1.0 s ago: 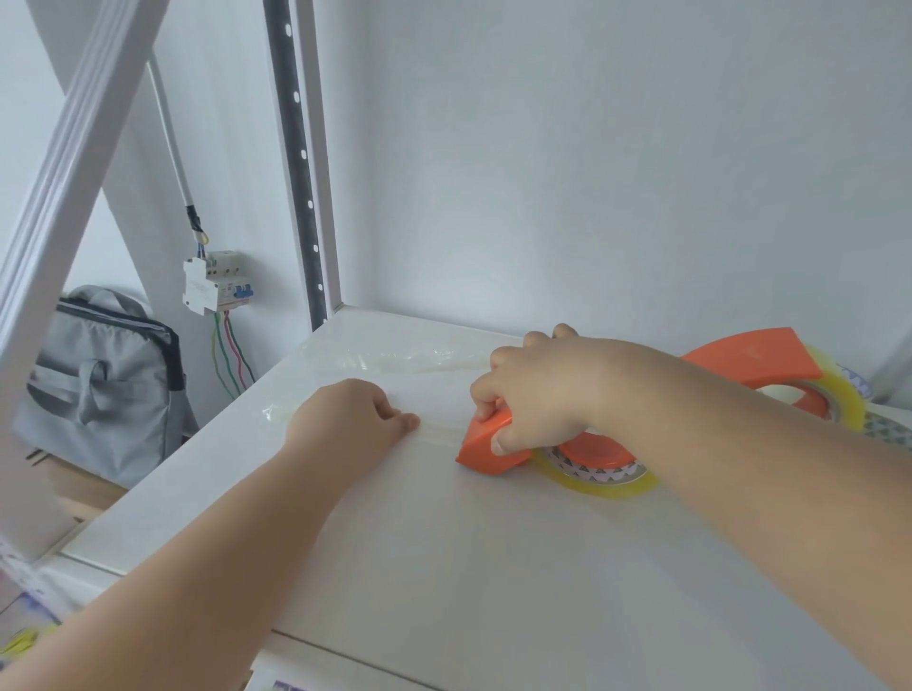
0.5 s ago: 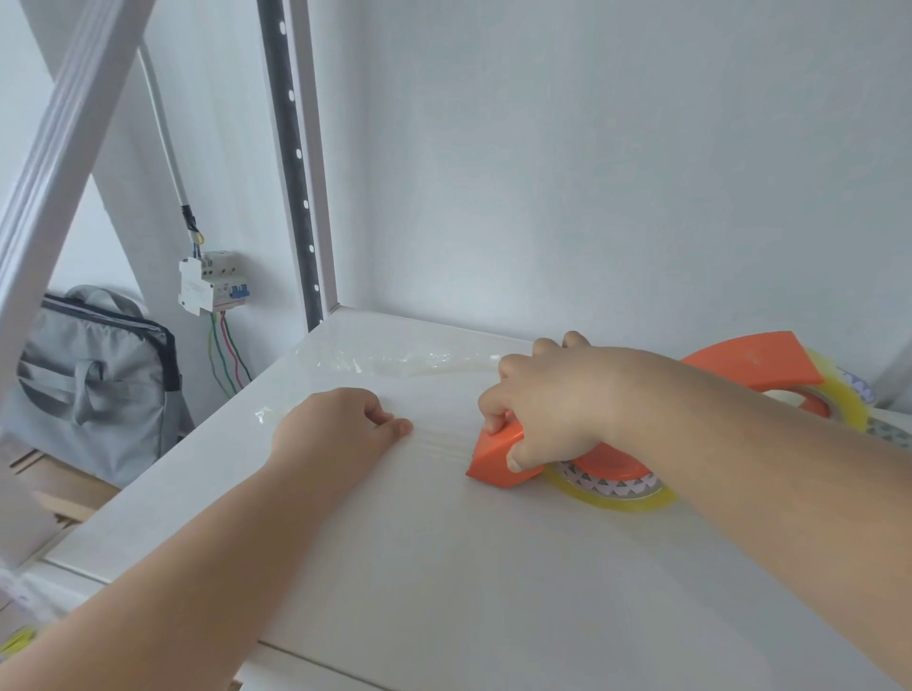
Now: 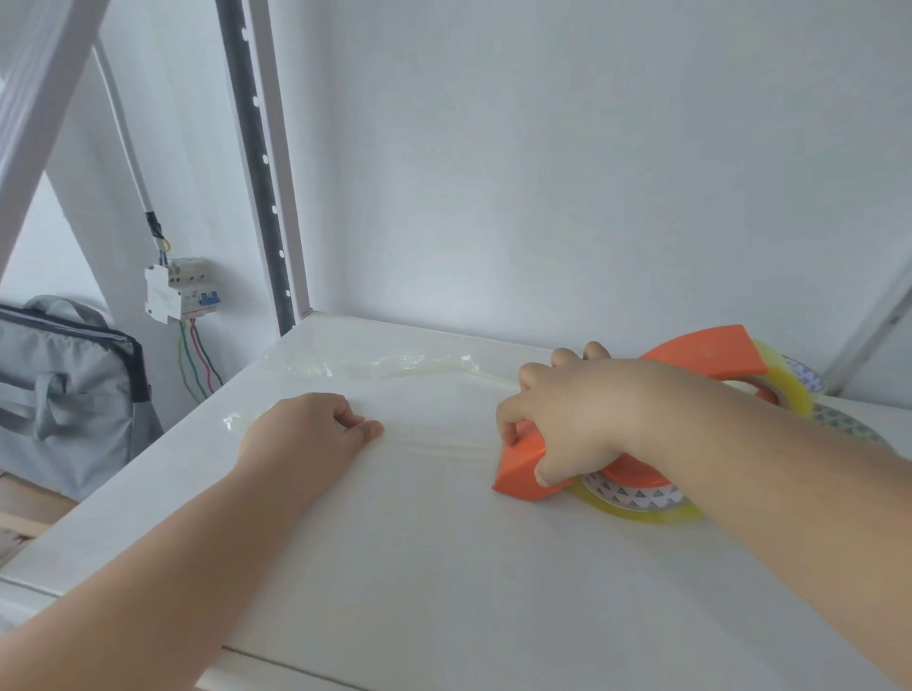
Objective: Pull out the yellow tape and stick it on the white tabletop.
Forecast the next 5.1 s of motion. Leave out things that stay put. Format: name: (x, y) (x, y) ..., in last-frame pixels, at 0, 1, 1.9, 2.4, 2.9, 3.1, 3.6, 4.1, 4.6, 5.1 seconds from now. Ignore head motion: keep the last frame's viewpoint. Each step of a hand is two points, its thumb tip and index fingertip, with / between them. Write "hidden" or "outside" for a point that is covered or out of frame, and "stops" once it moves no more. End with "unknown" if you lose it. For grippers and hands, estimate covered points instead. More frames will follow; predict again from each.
orange dispenser with yellow tape: (601, 470) (636, 481) (693, 497) (707, 500) (703, 500) (706, 499) (713, 500) (726, 505) (725, 500) (720, 499)
left hand: (374, 417)/(355, 431) (375, 416)/(357, 427) (375, 417)/(352, 426) (377, 421)/(352, 438) (381, 403)/(351, 448) (446, 431)/(369, 466) (446, 438)/(364, 460) (440, 432)/(362, 453) (333, 417)/(324, 413) (269, 414)/(293, 385)
right hand: (532, 462)/(500, 445) (566, 483)/(524, 460) (627, 507)/(574, 471) (649, 521)/(590, 478) (645, 519)/(588, 478) (651, 521)/(593, 478) (650, 516)/(608, 475) (675, 532)/(610, 488) (621, 498)/(604, 479) (629, 497)/(602, 465)

